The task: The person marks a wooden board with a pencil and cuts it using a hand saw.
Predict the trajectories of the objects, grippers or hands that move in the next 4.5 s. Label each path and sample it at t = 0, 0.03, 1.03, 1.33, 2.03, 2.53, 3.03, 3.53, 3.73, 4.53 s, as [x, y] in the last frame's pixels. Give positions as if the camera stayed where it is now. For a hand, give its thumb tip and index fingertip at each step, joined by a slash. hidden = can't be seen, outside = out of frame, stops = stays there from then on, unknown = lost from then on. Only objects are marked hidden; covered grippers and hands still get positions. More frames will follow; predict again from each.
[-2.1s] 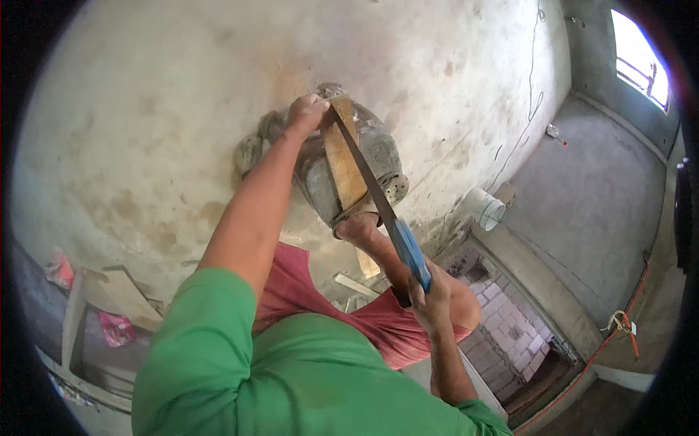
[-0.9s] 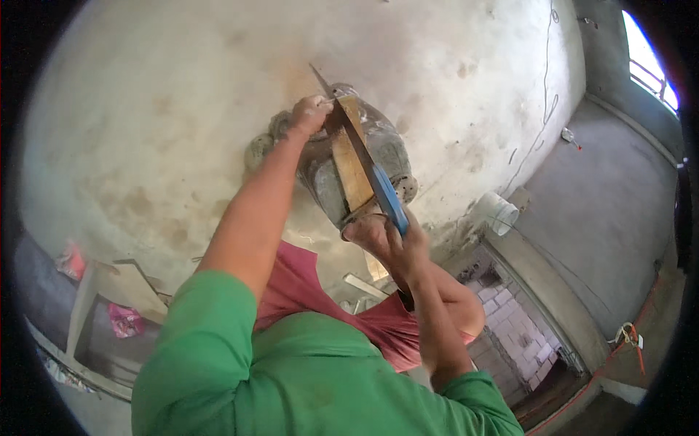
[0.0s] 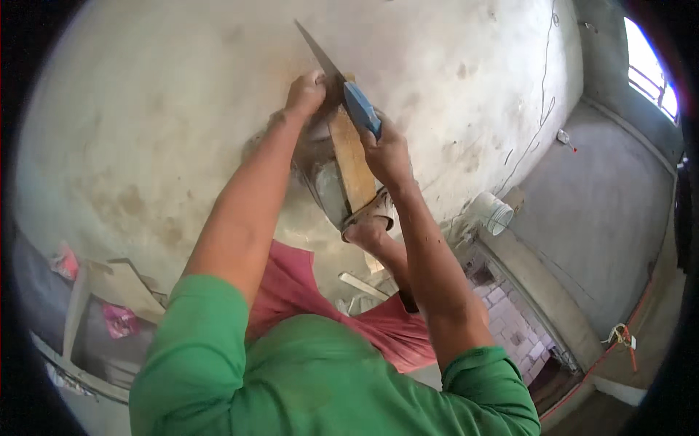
hand saw with blue handle: [342, 87] [342, 89] [377, 190] [343, 97] [356, 138] [345, 113] [360, 140] [343, 107] [371, 170] [386, 199]
wooden board: [351, 150] [351, 149] [341, 148] [345, 146] [344, 150] [347, 148] [342, 148] [344, 149] [343, 148] [336, 149]
left hand: [323, 82]/[321, 78] [324, 83]/[322, 77] [318, 90]/[307, 80] [325, 89]/[316, 78] [324, 88]/[316, 77] [328, 85]/[319, 79] [329, 71]/[322, 75] [329, 69]/[314, 69] [326, 70]/[311, 72] [324, 72]/[303, 73]
right hand: [365, 133]/[371, 117] [366, 136]/[373, 120] [407, 266]/[413, 244] [361, 146]/[368, 134] [382, 196]/[388, 179] [363, 165]/[372, 150] [385, 206]/[391, 183] [363, 160]/[372, 141] [402, 237]/[405, 216] [426, 262]/[421, 245]

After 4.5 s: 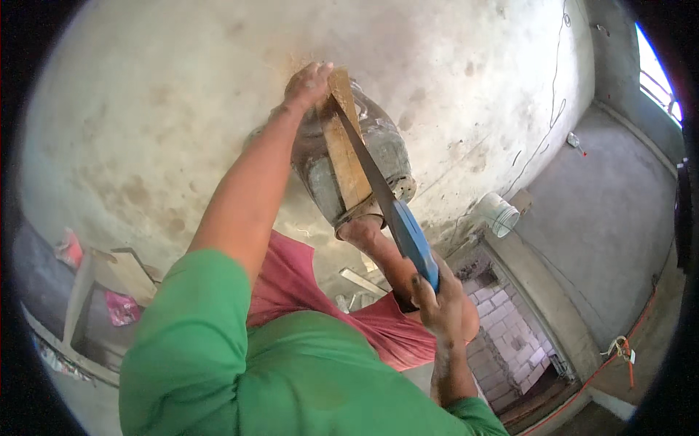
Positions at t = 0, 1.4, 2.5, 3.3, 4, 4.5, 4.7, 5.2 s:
hand saw with blue handle: [384, 198] [354, 102] [382, 207] [341, 83] [347, 88] [356, 110] [336, 91] [353, 88]
wooden board: [343, 143] [357, 143] [345, 141] [351, 130] [352, 129] [352, 127] [341, 126] [361, 133]
left hand: [334, 64]/[315, 64] [354, 67]/[341, 63] [338, 69]/[327, 66] [347, 51]/[332, 35] [353, 54]/[334, 40] [345, 44]/[330, 40] [324, 42]/[318, 45] [356, 117]/[345, 113]
right hand: [419, 268]/[417, 249] [372, 148]/[377, 137] [410, 290]/[416, 268] [358, 117]/[364, 102] [366, 139]/[373, 126] [373, 174]/[380, 157] [356, 135]/[363, 123] [369, 85]/[375, 104]

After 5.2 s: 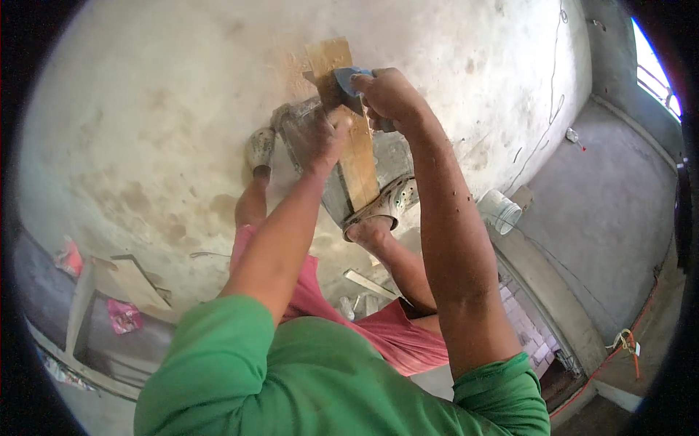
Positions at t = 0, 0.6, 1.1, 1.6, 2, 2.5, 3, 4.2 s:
hand saw with blue handle: [340, 84] [334, 103] [334, 90] [361, 149] [384, 202] [354, 146] [332, 101] [366, 167]
wooden board: [349, 131] [335, 130] [342, 127] [339, 127] stops
left hand: [343, 115]/[332, 112] [329, 44]/[313, 35] [346, 47]/[326, 37] [336, 47]/[318, 39] [326, 48]/[304, 39] [327, 47]/[308, 39] [336, 50]/[315, 41] [328, 56]/[313, 35]
right hand: [356, 80]/[364, 99] [363, 157]/[369, 138] [358, 140]/[365, 128] [385, 211]/[391, 193] [423, 284]/[425, 264] [384, 210]/[390, 190] [353, 148]/[359, 133] [390, 231]/[395, 207]

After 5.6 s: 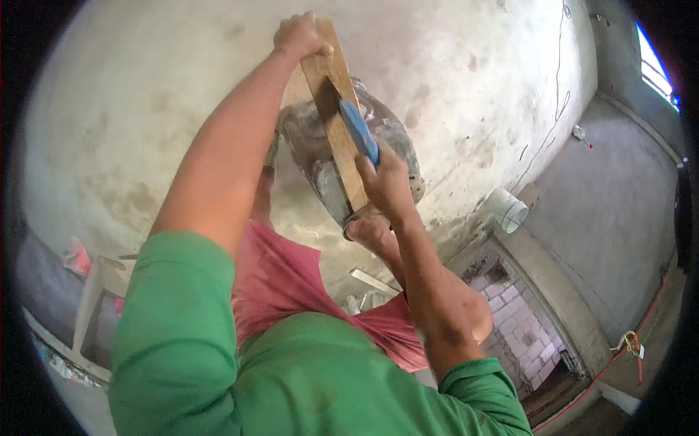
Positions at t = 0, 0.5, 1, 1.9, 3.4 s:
hand saw with blue handle: [341, 109] [341, 97] [363, 132] [373, 162] [375, 182]
right hand: [364, 158]/[370, 141] [358, 131]/[364, 119] [385, 188]/[389, 177] [398, 224]/[406, 202] [404, 250]/[406, 232]

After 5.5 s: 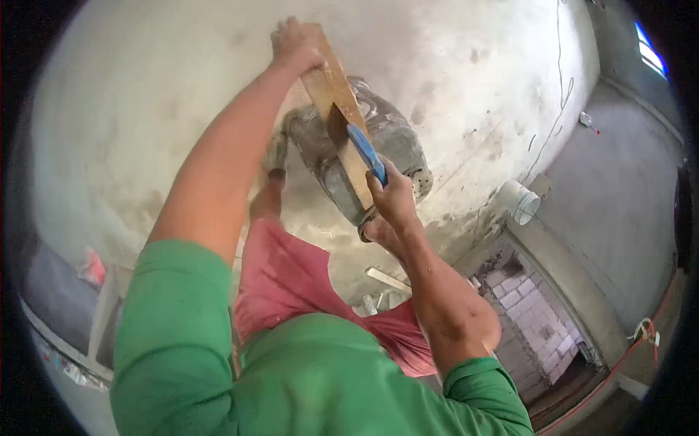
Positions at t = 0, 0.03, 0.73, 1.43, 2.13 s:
hand saw with blue handle: [348, 132] [351, 128] [348, 116] [386, 172] [404, 211]
wooden board: [341, 119] [343, 116] [341, 102] [343, 111] [340, 112]
left hand: [325, 56]/[318, 29] [324, 53]/[317, 26] [327, 41]/[325, 19] [312, 62]/[337, 44] [308, 63]/[332, 43]
right hand: [375, 174]/[381, 157] [376, 170]/[382, 153] [363, 161]/[370, 141] [416, 244]/[419, 219] [439, 285]/[444, 261]

